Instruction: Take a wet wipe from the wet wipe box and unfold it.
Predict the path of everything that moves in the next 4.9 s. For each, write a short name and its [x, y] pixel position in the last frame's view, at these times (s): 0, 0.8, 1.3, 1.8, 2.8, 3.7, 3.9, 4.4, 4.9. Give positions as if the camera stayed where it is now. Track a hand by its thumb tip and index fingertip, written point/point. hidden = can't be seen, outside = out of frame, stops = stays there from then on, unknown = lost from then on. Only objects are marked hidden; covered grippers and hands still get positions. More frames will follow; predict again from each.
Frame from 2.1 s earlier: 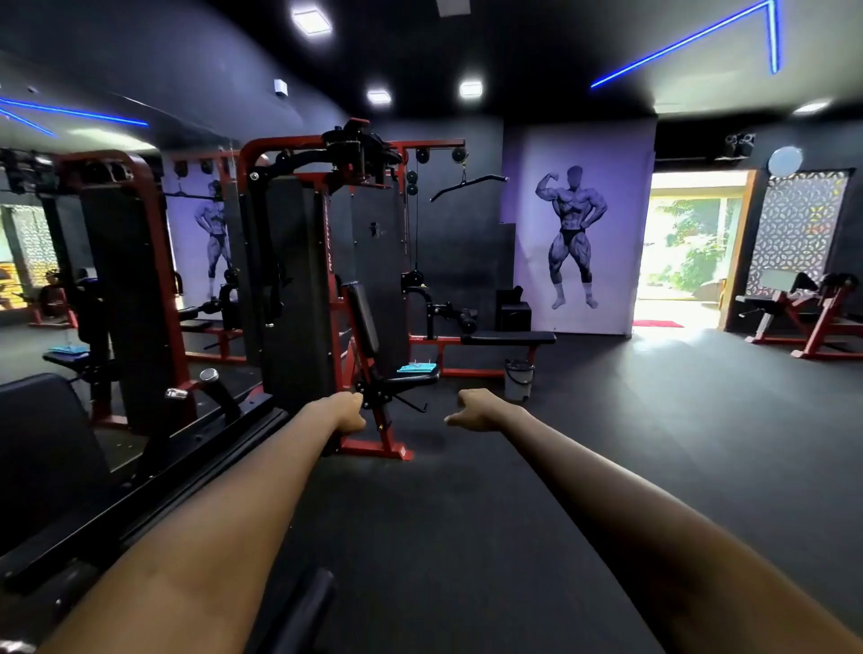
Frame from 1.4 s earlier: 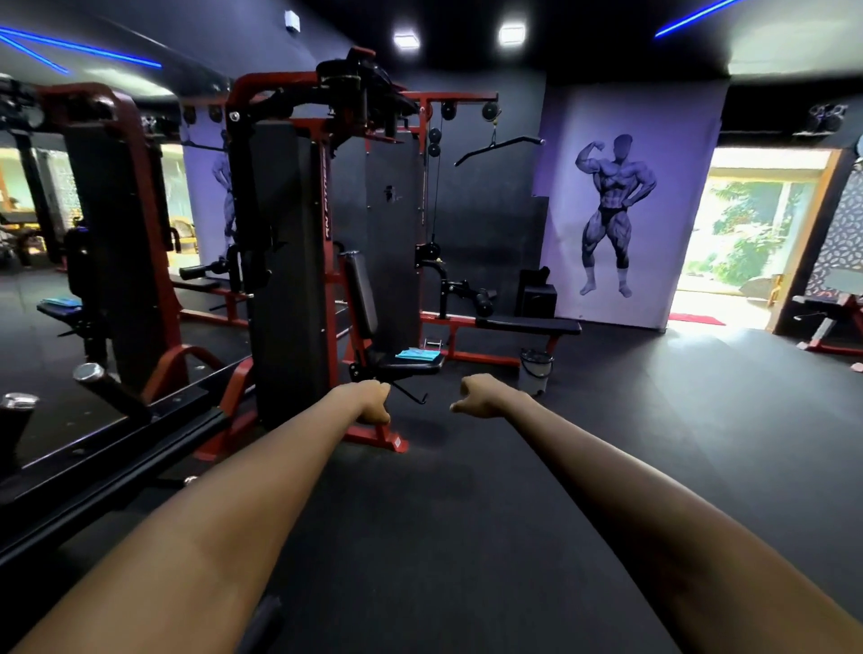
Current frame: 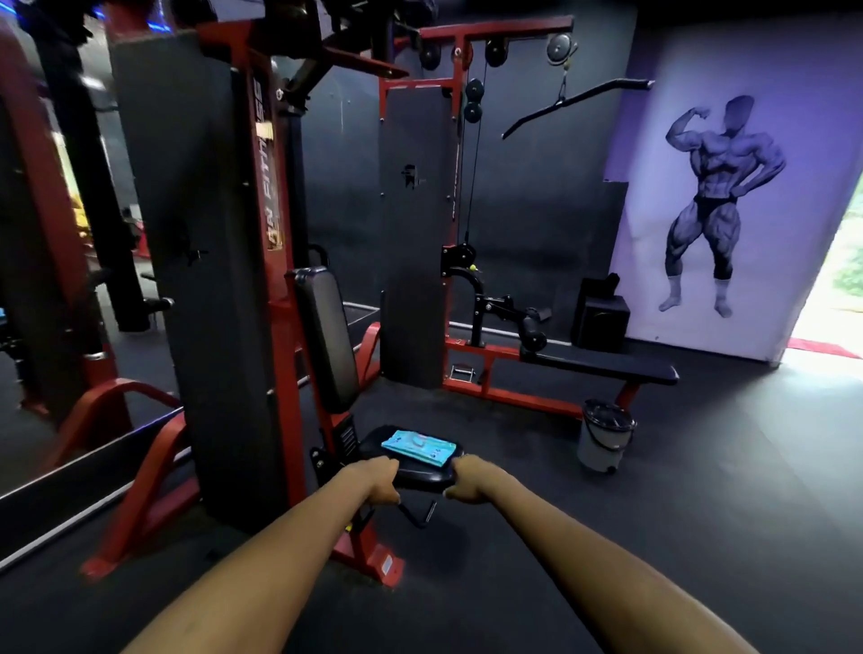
white wet wipe: hidden hidden hidden hidden hidden hidden hidden [418, 424] [408, 398]
left hand: [397, 492]/[389, 471] [412, 403]/[405, 398] [415, 400]/[408, 400] [409, 433]/[401, 434] [420, 455]/[406, 447] [408, 448]/[400, 443] [408, 453]/[408, 449] [412, 417]/[411, 418] [400, 399]/[400, 393]
right hand: [445, 489]/[454, 468] [428, 409]/[431, 401] [427, 417]/[427, 413] [429, 441]/[423, 439] [421, 443]/[416, 444] [426, 446]/[416, 444] [432, 457]/[415, 445] [414, 419]/[418, 416] [410, 397]/[405, 391]

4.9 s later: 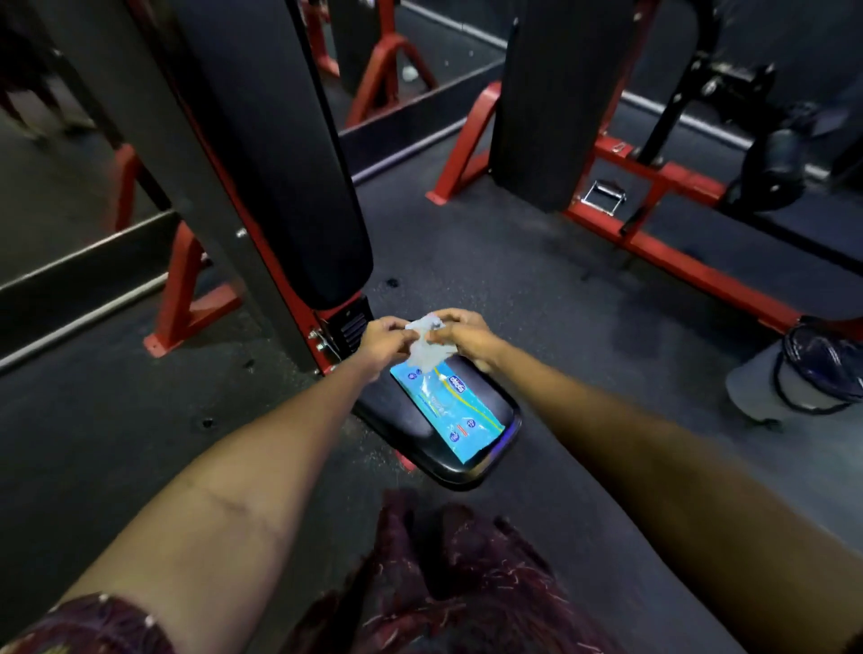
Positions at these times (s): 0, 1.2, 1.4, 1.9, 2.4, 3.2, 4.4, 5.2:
white wet wipe: [427, 344] [433, 267] [433, 253] [437, 229] [437, 281] [454, 299] [446, 338] [461, 315]
left hand: [414, 338]/[413, 331] [415, 238]/[415, 247] [399, 225]/[403, 237] [415, 232]/[427, 236] [434, 276]/[430, 256] [401, 303]/[406, 305] [406, 342]/[423, 346] [429, 322]/[437, 301]
right hand: [431, 343]/[426, 326] [442, 257]/[443, 246] [452, 243]/[449, 229] [442, 232]/[440, 246] [445, 255]/[447, 260] [491, 241]/[491, 252] [488, 336]/[460, 293] [500, 298]/[486, 296]

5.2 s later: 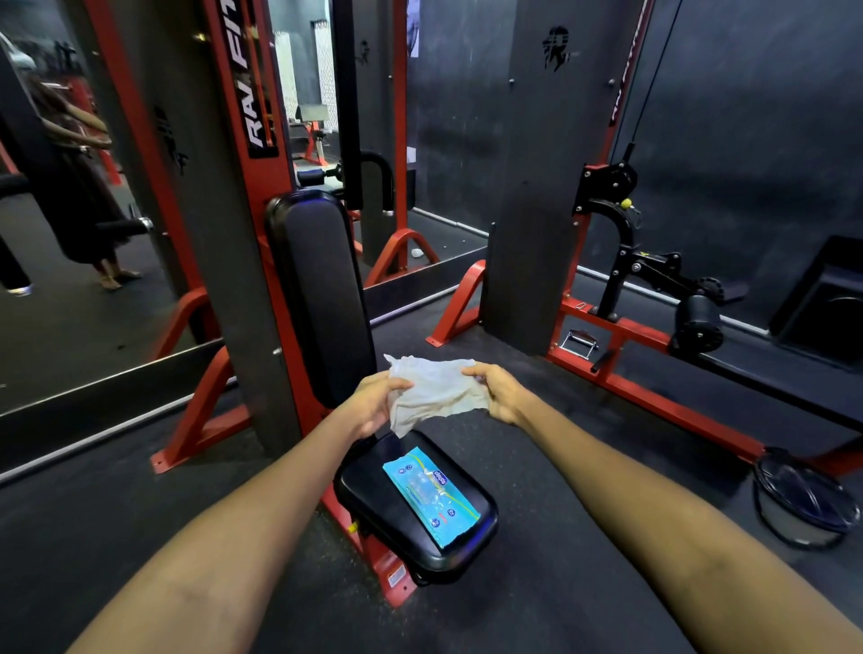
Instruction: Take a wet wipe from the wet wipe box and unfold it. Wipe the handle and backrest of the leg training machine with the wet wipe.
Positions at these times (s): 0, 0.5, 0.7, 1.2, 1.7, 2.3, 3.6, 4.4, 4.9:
white wet wipe: [434, 388] [435, 384] [438, 389] [450, 402] [433, 389] [434, 381] [443, 378] [403, 393] [296, 420]
left hand: [412, 391]/[418, 378] [388, 384]/[405, 379] [398, 379]/[409, 382] [425, 428]/[452, 406] [430, 397]/[440, 377] [425, 368]/[423, 360] [423, 389]/[429, 376] [390, 406]/[398, 380] [239, 456]/[224, 439]
right hand: [461, 378]/[451, 377] [484, 384]/[474, 378] [490, 389]/[475, 384] [478, 375]/[469, 358] [445, 391]/[440, 377] [467, 355]/[458, 380] [451, 385]/[443, 373] [406, 391]/[406, 387] [298, 418]/[293, 411]

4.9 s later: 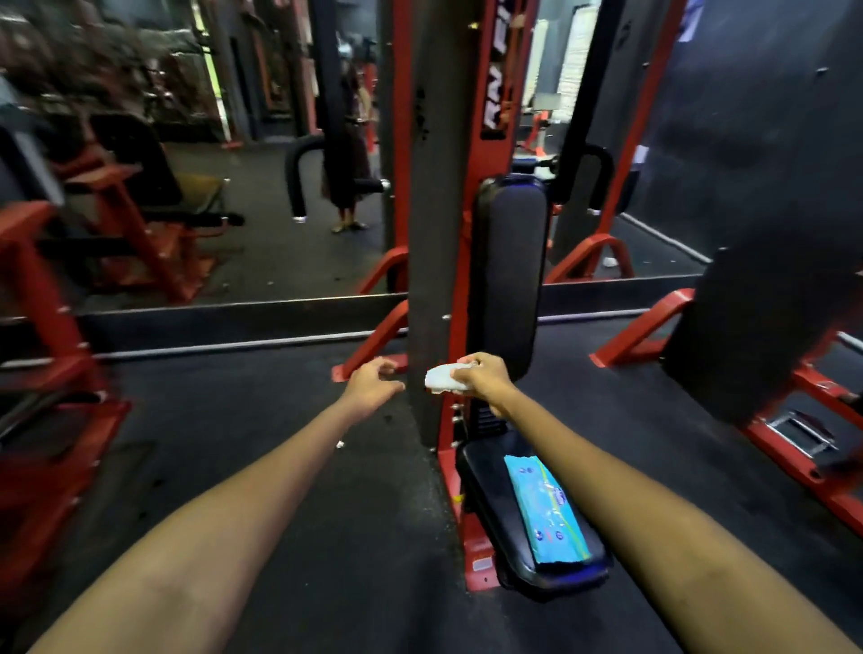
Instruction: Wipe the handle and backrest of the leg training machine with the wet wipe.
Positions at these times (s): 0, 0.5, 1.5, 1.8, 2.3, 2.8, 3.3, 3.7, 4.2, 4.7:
white wet wipe: [446, 379] [249, 369] outside outside outside outside outside outside outside outside
left hand: [396, 389]/[389, 371] [183, 447]/[173, 452] outside outside outside outside outside outside outside outside
right hand: [449, 378]/[447, 370] [257, 366]/[253, 369] outside outside outside outside outside outside outside outside

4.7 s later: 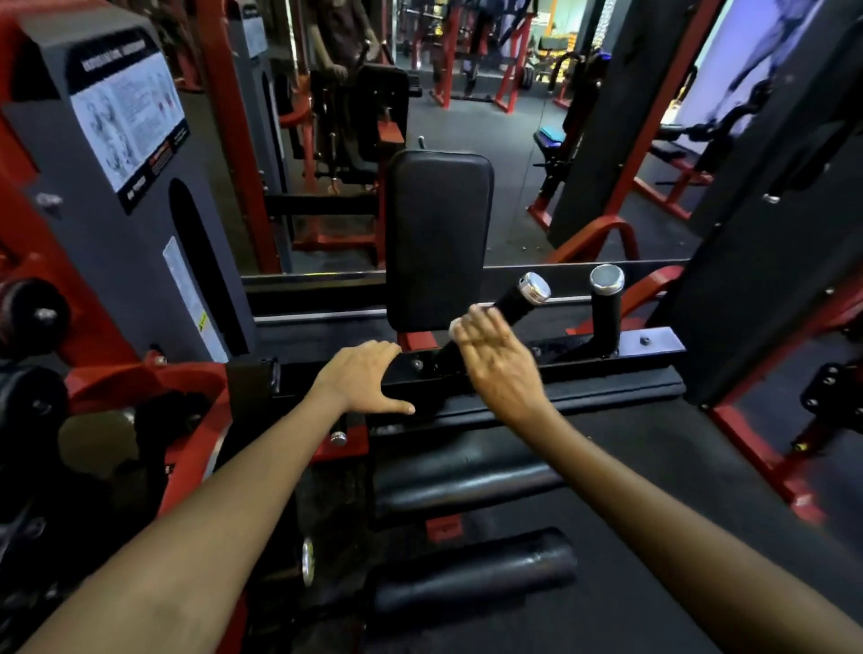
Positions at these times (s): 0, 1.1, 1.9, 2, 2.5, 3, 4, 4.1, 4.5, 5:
white wet wipe: [468, 321] [459, 335] [423, 354] [424, 354] [433, 365] [476, 370] [490, 357] [483, 361] [511, 337] [521, 291]
left hand: [415, 406]/[398, 345] [399, 405]/[391, 358] [398, 397]/[380, 320] [399, 397]/[383, 323] [400, 397]/[388, 334] [401, 394]/[390, 340] [417, 359]/[378, 344] [415, 355]/[379, 348] [411, 352]/[379, 360] [407, 348]/[376, 362]
right hand: [482, 346]/[473, 324] [464, 365]/[462, 344] [435, 376]/[429, 355] [435, 375]/[433, 350] [445, 393]/[435, 371] [479, 374]/[470, 375] [499, 343]/[495, 338] [490, 352]/[486, 347] [526, 324]/[524, 320] [527, 303]/[528, 293]

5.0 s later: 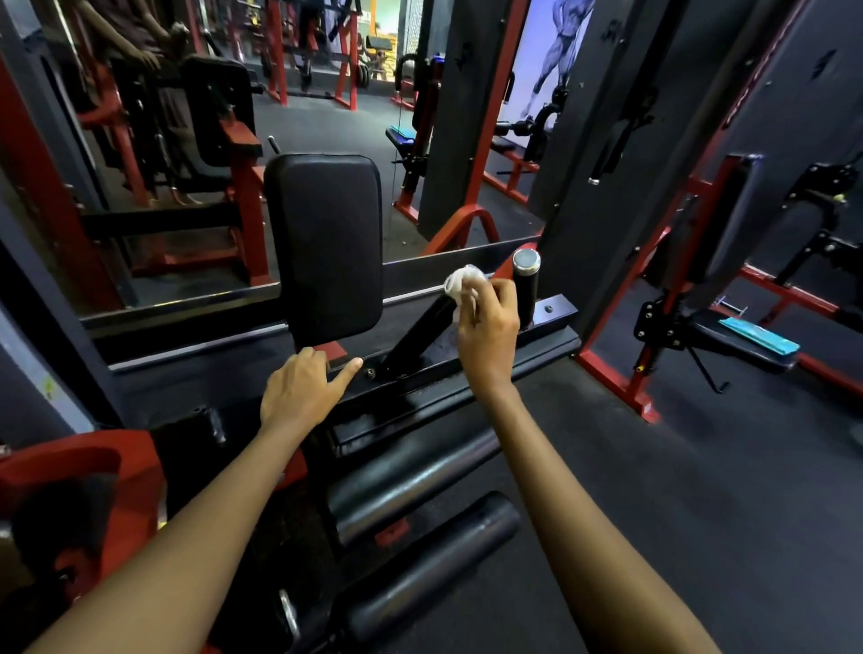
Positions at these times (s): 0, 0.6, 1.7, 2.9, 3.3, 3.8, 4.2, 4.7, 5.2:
white wet wipe: [462, 283] [432, 299] [421, 310] [469, 272] [463, 265] [459, 269] [451, 285] [441, 288] [410, 313]
left hand: [356, 359]/[322, 381] [357, 368]/[328, 374] [378, 393]/[324, 390] stops
right hand: [470, 293]/[469, 284] [445, 324]/[437, 312] [446, 331]/[437, 304] [465, 273]/[468, 291] [451, 284]/[457, 268] [473, 291]/[464, 265] [462, 302]/[450, 284] [443, 330]/[435, 299] [409, 349]/[409, 352]

